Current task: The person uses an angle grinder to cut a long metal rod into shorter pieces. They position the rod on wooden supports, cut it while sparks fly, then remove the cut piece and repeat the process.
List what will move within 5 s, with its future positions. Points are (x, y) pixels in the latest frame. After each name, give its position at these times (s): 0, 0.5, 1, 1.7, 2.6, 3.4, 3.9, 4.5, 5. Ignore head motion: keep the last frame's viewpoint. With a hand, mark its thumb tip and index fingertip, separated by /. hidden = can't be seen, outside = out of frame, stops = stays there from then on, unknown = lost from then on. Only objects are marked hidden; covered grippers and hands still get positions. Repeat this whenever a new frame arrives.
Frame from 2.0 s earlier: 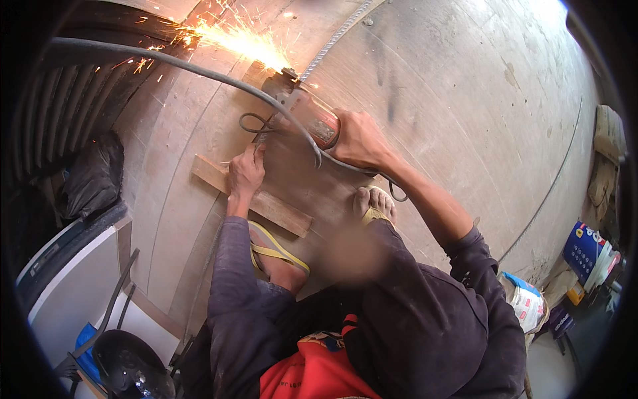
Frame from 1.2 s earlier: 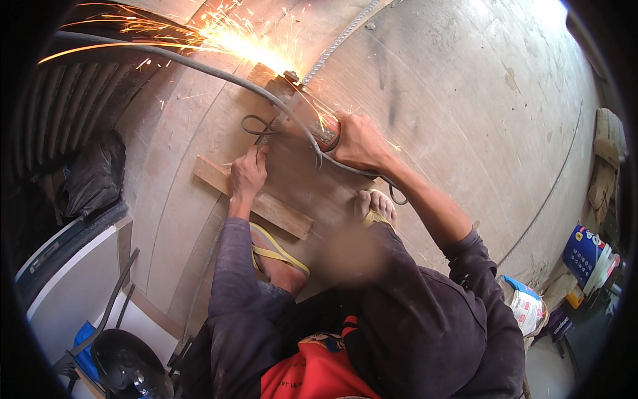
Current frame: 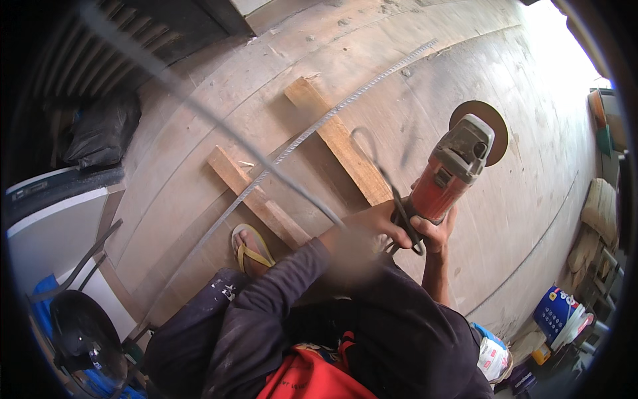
red angle grinder: (442, 184) (429, 180) (430, 161) (490, 176) (483, 190) (477, 189) (442, 172) (325, 127) (212, 89)
left hand: (406, 245)/(422, 219) (412, 226)/(403, 184) (403, 207)/(395, 173) (278, 320)/(298, 302) outside outside/(487, 385) (425, 226)/(408, 160) (339, 178)/(329, 124) (216, 109)/(196, 86)
right hand: (417, 217)/(423, 184) (462, 193)/(438, 169) (424, 169)/(422, 157) (489, 175)/(484, 161) (476, 193)/(482, 171) (468, 197)/(477, 171) (425, 195)/(426, 152) (315, 172)/(310, 120) (358, 214)/(363, 196)

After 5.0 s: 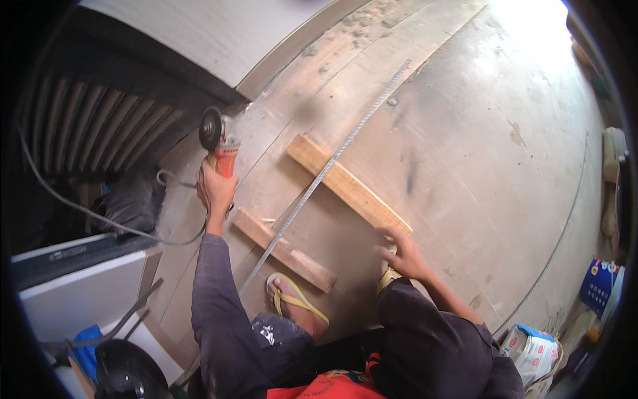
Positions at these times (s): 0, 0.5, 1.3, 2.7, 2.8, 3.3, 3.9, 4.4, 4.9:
long ribbed steel rod: (295, 211) (295, 211) (299, 207) (309, 195) (308, 194) (314, 197) (312, 199) (308, 202) (303, 195)
left hand: (232, 176)/(209, 158) (236, 178)/(224, 160) (291, 202)/(279, 197) (306, 205)/(301, 222) (306, 205)/(302, 222) (309, 203)/(303, 223) (311, 209)/(300, 227) (307, 210)/(298, 226) (305, 205)/(296, 221)
right hand: (374, 248)/(377, 231) (405, 244)/(408, 230) (408, 212)/(410, 199) (390, 66)/(384, 72) (390, 66)/(389, 75) (391, 74)/(391, 82) (355, 70)/(364, 52) (366, 64)/(373, 49) (385, 68)/(382, 72)

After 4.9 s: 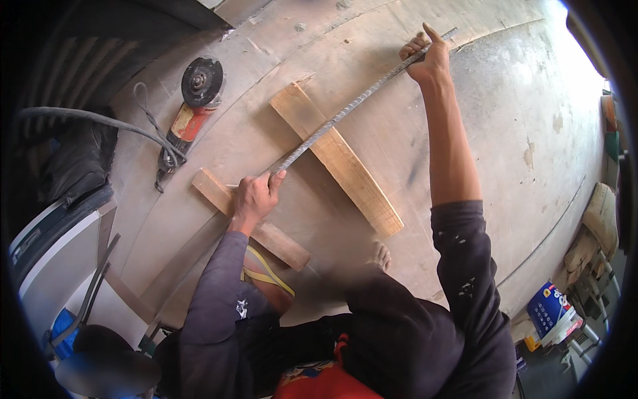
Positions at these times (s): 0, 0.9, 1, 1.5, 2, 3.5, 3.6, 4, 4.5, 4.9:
long ribbed steel rod: (285, 165) (285, 164) (287, 158) (294, 153) (288, 156) (302, 165) (304, 165) (305, 169) (298, 171) (290, 194)
left hand: (284, 172)/(270, 186) (290, 171)/(277, 188) (291, 167)/(280, 187) (296, 169)/(287, 186) (296, 161)/(278, 187) (310, 178)/(297, 193) (310, 177)/(297, 192) (305, 183)/(290, 199) (292, 168)/(286, 172) (219, 165)/(206, 140)
right hand: (424, 29)/(418, 32) (437, 35)/(435, 47) (434, 35)/(434, 47) (423, 41)/(428, 48) (429, 35)/(426, 41) (451, 41)/(454, 55) (450, 42)/(453, 55) (438, 49)/(434, 53) (451, 48)/(443, 54) (426, 166)/(422, 164)

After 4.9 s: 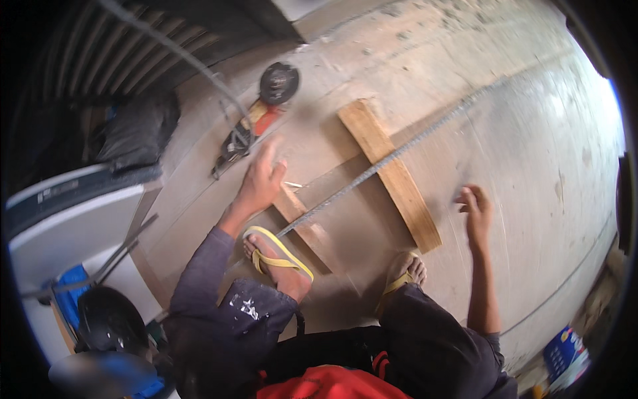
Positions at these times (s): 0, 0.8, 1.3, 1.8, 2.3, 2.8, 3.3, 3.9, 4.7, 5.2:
red angle grinder: (261, 118) (275, 120) (480, 245) (477, 237) (491, 232) (496, 225) (487, 220) (489, 229) (488, 233) (478, 228)
left hand: (280, 163)/(270, 138) (300, 161)/(291, 135) (459, 293)/(468, 240) (454, 293)/(464, 241) (458, 296)/(455, 244) (461, 297)/(466, 229) (458, 294)/(464, 229) (455, 287)/(455, 250) stops
right hand: (466, 189)/(463, 187) (452, 207)/(439, 179) (504, 258)/(477, 222) (507, 251)/(480, 215) (521, 237)/(492, 209) (523, 244)/(487, 210) (514, 234)/(483, 205) (512, 239)/(483, 211) (513, 245)/(487, 216) (503, 236)/(476, 212)

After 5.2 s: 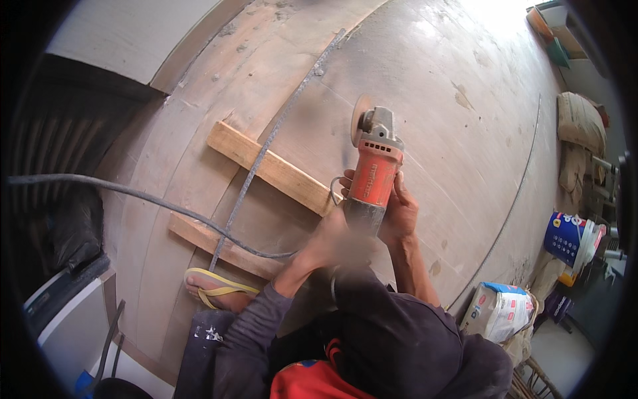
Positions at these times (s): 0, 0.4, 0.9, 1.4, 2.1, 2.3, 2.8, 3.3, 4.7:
red angle grinder: (374, 176) (390, 179) (388, 171) (376, 128) (290, 184) (281, 182) stops
long ribbed steel rod: (244, 190) (244, 190) (244, 190) (244, 190) (242, 195) (236, 202) (233, 199) (236, 197) (239, 196)
left hand: (375, 246)/(365, 212) (385, 246)/(364, 212) (386, 244)/(369, 206) (346, 261)/(327, 250) (243, 203)/(235, 205) (239, 203)/(230, 212) (236, 202)/(231, 213) (236, 201)/(232, 211) (238, 200)/(234, 209)
right hand: (403, 169)/(363, 162) (418, 172)/(379, 165) (423, 168)/(374, 160) (363, 173)/(349, 147) (318, 202)/(305, 166) (310, 205)/(301, 170) (304, 204)/(299, 169) (305, 201)/(298, 169) (304, 200)/(305, 176)

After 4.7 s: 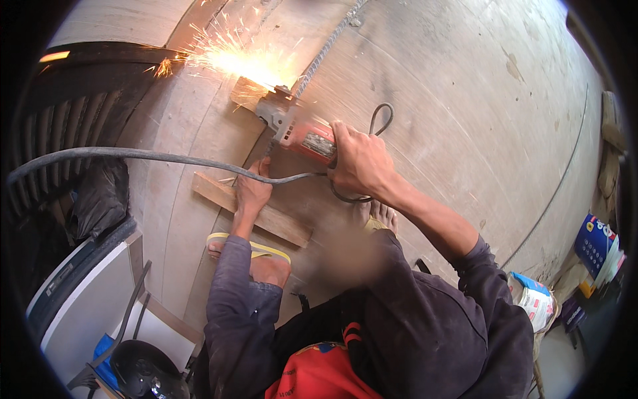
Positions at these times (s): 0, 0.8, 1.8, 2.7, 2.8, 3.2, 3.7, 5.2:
right hand: (339, 161)/(341, 135) (336, 158)/(339, 138) (335, 153)/(340, 136) (336, 152)/(339, 136) (335, 153)/(339, 135) (332, 166)/(326, 130) (336, 160)/(335, 131) (332, 159)/(333, 131)

